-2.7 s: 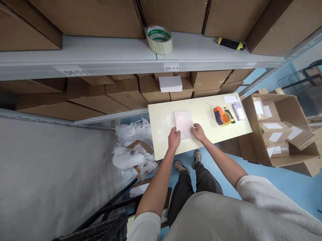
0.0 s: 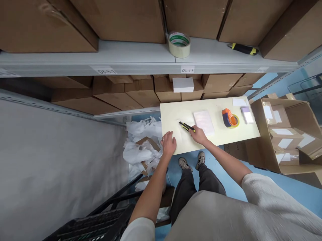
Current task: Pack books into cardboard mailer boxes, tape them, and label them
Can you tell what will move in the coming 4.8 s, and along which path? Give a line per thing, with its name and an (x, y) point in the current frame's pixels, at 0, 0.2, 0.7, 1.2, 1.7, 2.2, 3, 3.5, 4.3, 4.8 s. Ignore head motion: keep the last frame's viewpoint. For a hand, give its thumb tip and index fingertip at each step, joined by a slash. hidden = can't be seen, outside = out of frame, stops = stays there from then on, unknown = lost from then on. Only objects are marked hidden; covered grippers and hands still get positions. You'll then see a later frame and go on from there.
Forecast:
black and yellow utility knife: (187, 127) (182, 125) (184, 134) (189, 145) (194, 143) (208, 135) (255, 68) (241, 54) (244, 56) (244, 56)
left hand: (173, 138)/(173, 132) (172, 139)/(172, 133) (172, 142)/(173, 134) (171, 143)/(174, 134) (174, 144)/(175, 134) (186, 142)/(187, 134) (185, 139)/(185, 133) (186, 138)/(186, 132) (180, 131)/(177, 123) (174, 135)/(169, 126)
right hand: (189, 129)/(190, 130) (184, 128)/(185, 127) (187, 136)/(188, 135) (192, 148)/(193, 146) (198, 144)/(200, 147) (208, 138)/(208, 138) (258, 75)/(252, 70) (245, 61)/(240, 56) (190, 128)/(187, 120) unknown

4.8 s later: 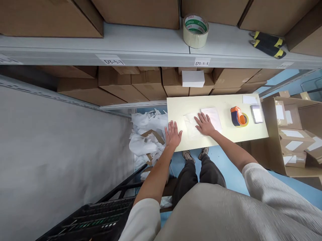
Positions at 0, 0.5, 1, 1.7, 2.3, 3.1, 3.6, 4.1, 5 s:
pink book in translucent wrap: (212, 119) (211, 119) (210, 119) (203, 121) (193, 124) (179, 115) (176, 111) (177, 112) (183, 113)
left hand: (181, 131)/(175, 121) (183, 130)/(182, 121) (205, 132)/(206, 123) (191, 123)/(193, 124) (189, 132)/(187, 126) (181, 128)/(177, 121) (177, 127)/(177, 119) (177, 130)/(178, 123) (193, 134)/(191, 125)

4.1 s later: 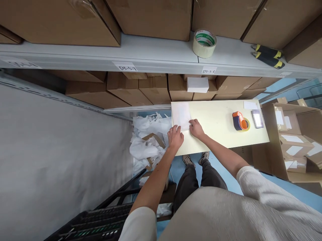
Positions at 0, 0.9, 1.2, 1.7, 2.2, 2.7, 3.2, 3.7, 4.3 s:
pink book in translucent wrap: (181, 116) (188, 117) stops
left hand: (181, 134)/(182, 126) (197, 137)/(196, 128) (203, 146)/(199, 137) (195, 183)/(186, 173) outside outside outside outside outside
right hand: (191, 126)/(188, 122) (210, 132)/(206, 127) (218, 136)/(213, 132) (205, 159)/(197, 156) outside outside outside outside outside

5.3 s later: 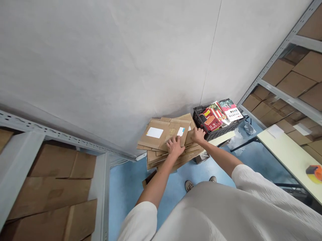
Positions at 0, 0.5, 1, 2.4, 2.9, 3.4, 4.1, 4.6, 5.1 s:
cardboard mailer box with white label: (188, 127) (193, 125) (212, 121) (275, 135) (287, 142) (279, 150) stops
left hand: (183, 146)/(179, 136) (182, 145)/(179, 135) (197, 134)/(193, 128) (263, 127)/(262, 121) (278, 131)/(276, 125) (279, 139)/(277, 136) (278, 148)/(278, 147) (279, 141)/(280, 141) (278, 142)/(278, 143)
right hand: (192, 137)/(194, 130) (206, 124)/(207, 119) (235, 120)/(236, 115) (306, 152)/(306, 150) (308, 157)/(310, 158) unknown

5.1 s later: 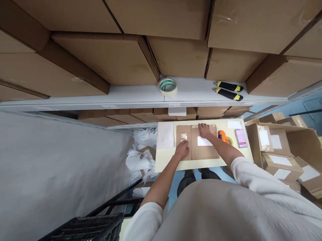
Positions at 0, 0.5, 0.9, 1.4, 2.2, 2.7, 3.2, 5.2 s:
cardboard mailer box with white label: (197, 142) (197, 144) (196, 140) (195, 139) (197, 135) (197, 136) (194, 138) (197, 141)
left hand: (187, 148)/(189, 144) (187, 150)/(189, 144) (179, 133)/(168, 125) (175, 129)/(165, 125) (177, 125)/(167, 122) (177, 126)/(167, 118) unknown
right hand: (201, 133)/(199, 124) (202, 131)/(200, 127) (205, 127)/(202, 125) (206, 132)/(201, 129) (224, 127)/(221, 126) (218, 130)/(216, 129) (212, 135)/(211, 129) (212, 140)/(210, 130)

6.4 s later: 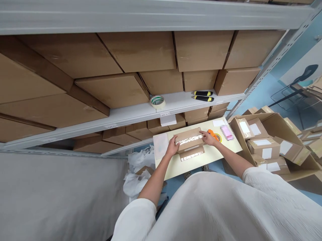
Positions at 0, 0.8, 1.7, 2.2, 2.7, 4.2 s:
orange and blue tape dispenser: (214, 137) (215, 136) (195, 132) (188, 134) stops
left hand: (180, 143)/(178, 136) (179, 143)/(177, 137) (179, 142)/(178, 136) (180, 142)/(178, 136) (180, 142)/(178, 136) (178, 134)/(177, 131)
right hand: (203, 138)/(200, 132) (211, 143)/(212, 140) (199, 130)/(201, 131) (197, 138)/(194, 131) stops

